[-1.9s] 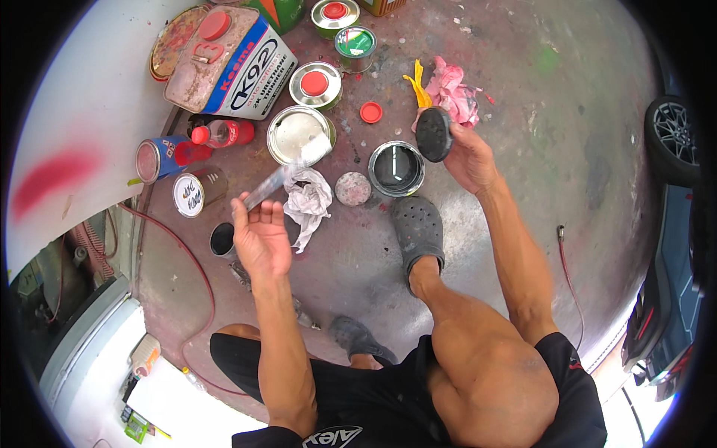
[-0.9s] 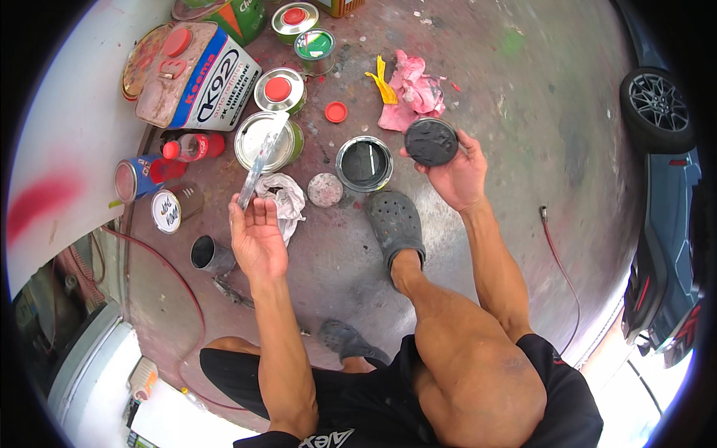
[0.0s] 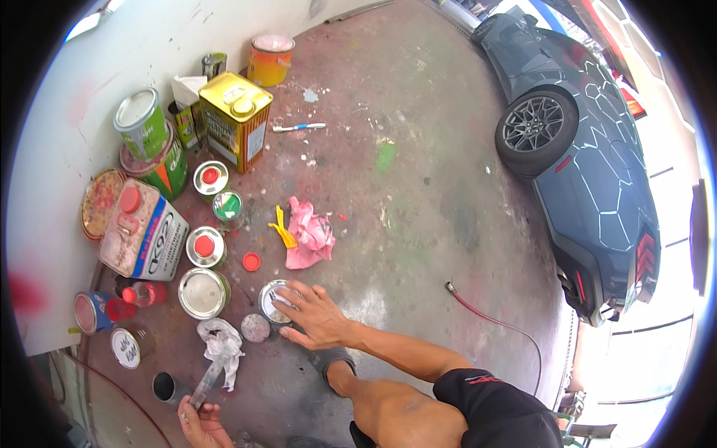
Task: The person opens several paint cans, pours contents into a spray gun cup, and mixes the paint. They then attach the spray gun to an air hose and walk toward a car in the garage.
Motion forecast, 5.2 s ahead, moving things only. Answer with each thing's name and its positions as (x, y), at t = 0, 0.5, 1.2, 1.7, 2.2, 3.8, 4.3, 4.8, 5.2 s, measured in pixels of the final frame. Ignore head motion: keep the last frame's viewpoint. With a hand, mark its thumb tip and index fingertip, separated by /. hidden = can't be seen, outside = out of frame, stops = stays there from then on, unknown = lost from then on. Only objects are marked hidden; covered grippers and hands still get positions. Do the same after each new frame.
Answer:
flat metal stirring stick: (208, 380) (202, 390) (180, 417) (186, 440) outside (209, 319) (217, 375) (151, 341) (146, 340)
white hand-labeled lid with dark underside: (277, 300) (278, 300) (276, 296) (242, 343) (148, 337) (148, 329) stops
metal can of dark gray paint: (276, 304) (276, 304) (272, 303) (236, 351) (152, 337) (152, 330) stops
plain silver can lid: (202, 293) (202, 293) (202, 293) (202, 293) (202, 293) (196, 301) (208, 258) (291, 286) (283, 287)
left hand: (183, 408)/(182, 395) (179, 425)/(181, 411) (170, 445)/(171, 433) outside/(174, 445) outside (204, 320)/(215, 318) (181, 356)/(188, 345) (123, 313)/(123, 314) (163, 393)/(152, 394)
right hand: (285, 334)/(276, 304) (293, 327)/(285, 306) (276, 318)/(269, 263) (258, 357)/(212, 310) (169, 347)/(133, 322) (215, 318)/(186, 283) (225, 245)/(201, 238) (304, 262)/(290, 265) (274, 277)/(274, 260)

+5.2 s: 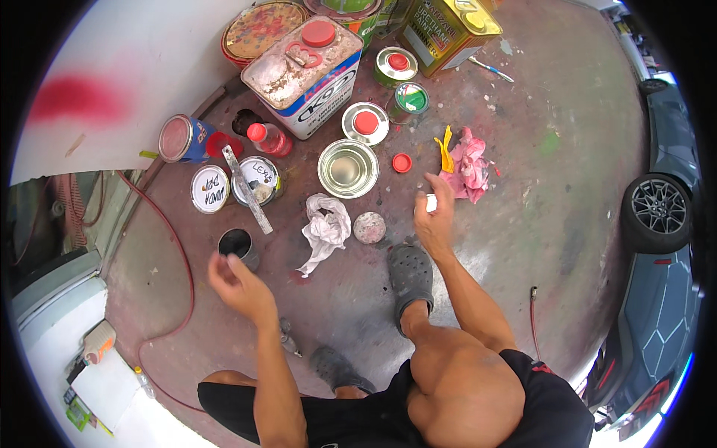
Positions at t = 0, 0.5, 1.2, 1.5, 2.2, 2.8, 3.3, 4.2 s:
wide-mouthed green can: (347, 169) (347, 169) (347, 169) (347, 169) (371, 171) (399, 225) (391, 260) (405, 259)
red plastic cap: (365, 123) (364, 121) (393, 137) hidden hidden hidden (415, 159) (415, 159)
metal spray gun with cup: (239, 249) (239, 249) (236, 260) (236, 257) (207, 294) (284, 294) (349, 273) (358, 263)
left hand: (234, 255)/(217, 250) (326, 298)/(315, 287) (273, 315)/(247, 316) (258, 303)/(246, 296) (231, 315)/(233, 317) (285, 313)/(274, 306) (328, 298)/(313, 284) (339, 289)/(319, 274)
right hand: (421, 190)/(429, 174) (359, 132)/(366, 114) (387, 141)/(396, 120) (394, 184)/(408, 145) (360, 204)/(395, 143) (391, 280)/(446, 170) (399, 280)/(419, 229) (415, 273)/(393, 275)

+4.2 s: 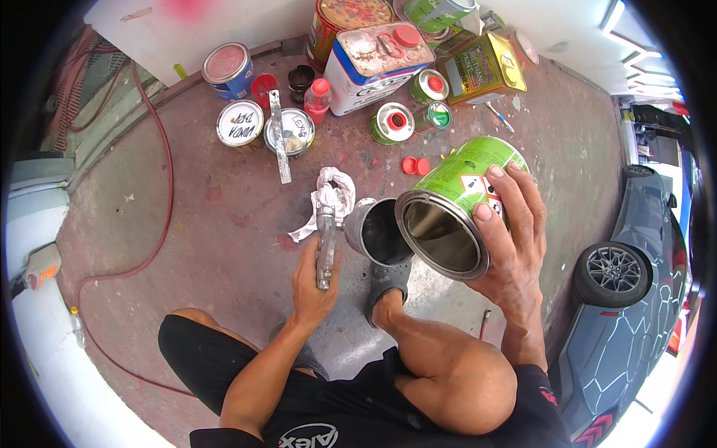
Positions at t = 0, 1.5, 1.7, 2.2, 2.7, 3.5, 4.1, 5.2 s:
wide-mouthed green can: (462, 208) (471, 209) (471, 210) (468, 215) (449, 201) (475, 121) stops
small green can with red spout: (391, 124) (391, 124) (391, 124) (391, 124) (391, 124) (391, 124) (393, 125) (461, 174)
metal spray gun with cup: (365, 234) (367, 236) (366, 237) (364, 240) (344, 243) (308, 249) (320, 246) (358, 213)
left hand: (338, 257)/(320, 238) (338, 255)/(323, 240) (340, 257)/(322, 241) (339, 257)/(322, 240) (323, 260)/(312, 242) (293, 269)/(291, 266) (304, 267)/(292, 247) (328, 240)/(314, 225)
right hand: (446, 235)/(471, 206) (457, 234)/(451, 239) (459, 235)/(455, 240) (448, 246)/(492, 206) (421, 240)/(473, 188) (455, 125)/(484, 130) (370, 131)/(409, 116) (433, 206)/(503, 133)

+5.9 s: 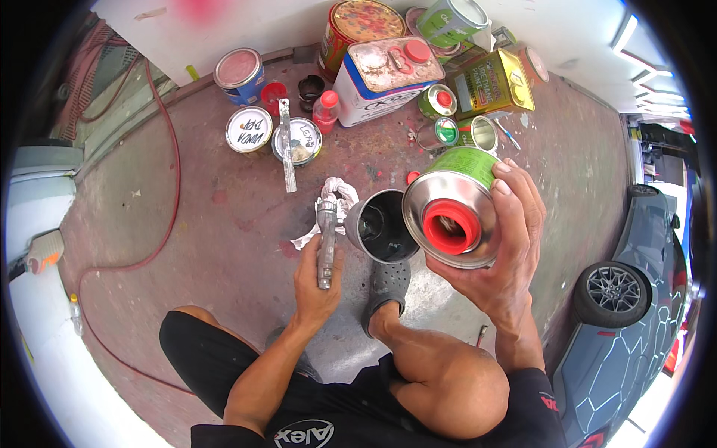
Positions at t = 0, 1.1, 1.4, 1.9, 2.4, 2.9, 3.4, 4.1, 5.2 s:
plain silver can lid: (439, 222) (439, 222) (439, 222) (439, 222) (439, 222) (439, 222) (439, 222) (428, 226) (480, 132)
small green can with red spout: (457, 209) (458, 214) (462, 216) (456, 215) (449, 214) (392, 148) (388, 139) stops
metal spray gun with cup: (369, 228) (375, 231) (376, 232) (377, 232) (370, 232) (287, 247) (296, 244) (310, 241) (290, 251)
left hand: (339, 254)/(322, 236) (345, 255)/(327, 238) (346, 256)/(330, 238) (347, 255)/(329, 239) (339, 252)/(328, 238) (282, 263)/(282, 270) (295, 261)/(295, 276) (315, 260)/(314, 268) (302, 269)/(302, 280)
right hand: (433, 240)/(491, 184) (435, 239)/(487, 201) (438, 241)/(491, 203) unknown

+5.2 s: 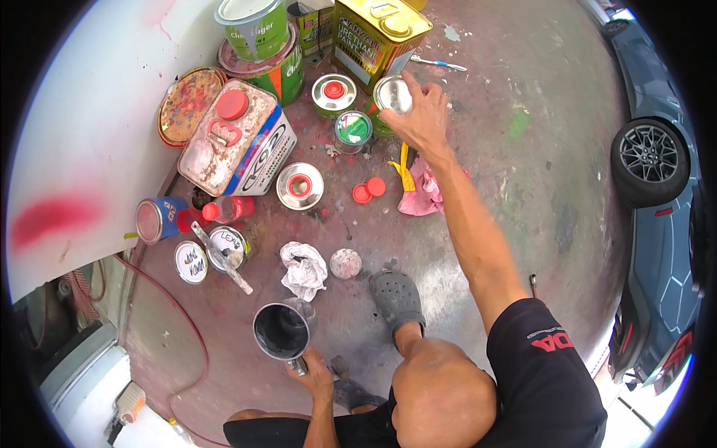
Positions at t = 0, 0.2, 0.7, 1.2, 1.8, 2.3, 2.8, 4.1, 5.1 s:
metal spray gun with cup: (285, 333) (282, 333) (304, 337) (305, 346) hidden hidden hidden hidden hidden
round paint-speckled cup lid: (345, 263) (345, 263) (341, 268) (419, 262) (627, 427) hidden hidden hidden hidden
left hand: (301, 343)/(308, 349) (297, 341)/(305, 338) (307, 348)/(301, 345) (304, 369)/(292, 353) unknown
right hand: (388, 111)/(405, 81) (387, 103)/(399, 75) (348, 276)/(336, 245) (393, 278)/(416, 229) (616, 421)/(613, 415) unknown

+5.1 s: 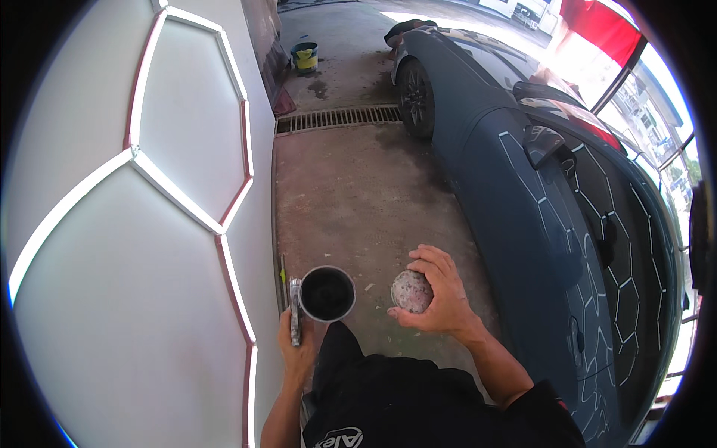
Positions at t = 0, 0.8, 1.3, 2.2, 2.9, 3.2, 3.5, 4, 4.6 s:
metal spray gun with cup: (320, 296) (289, 102) (304, 50) (319, 16) (327, 1) (324, 1) outside outside outside
round paint-speckled cup lid: (411, 291) (353, 75) (341, 29) outside outside outside outside outside outside
left hand: (305, 320)/(299, 310) (280, 110)/(278, 106) (297, 53)/(295, 53) (315, 16)/(314, 16) (322, 2)/(321, 1) (319, 1)/(318, 1) (325, 0)/(324, 0) outside outside
right hand: (396, 311)/(411, 270) (342, 83)/(354, 70) (334, 34)/(342, 26) outside outside outside outside outside outside

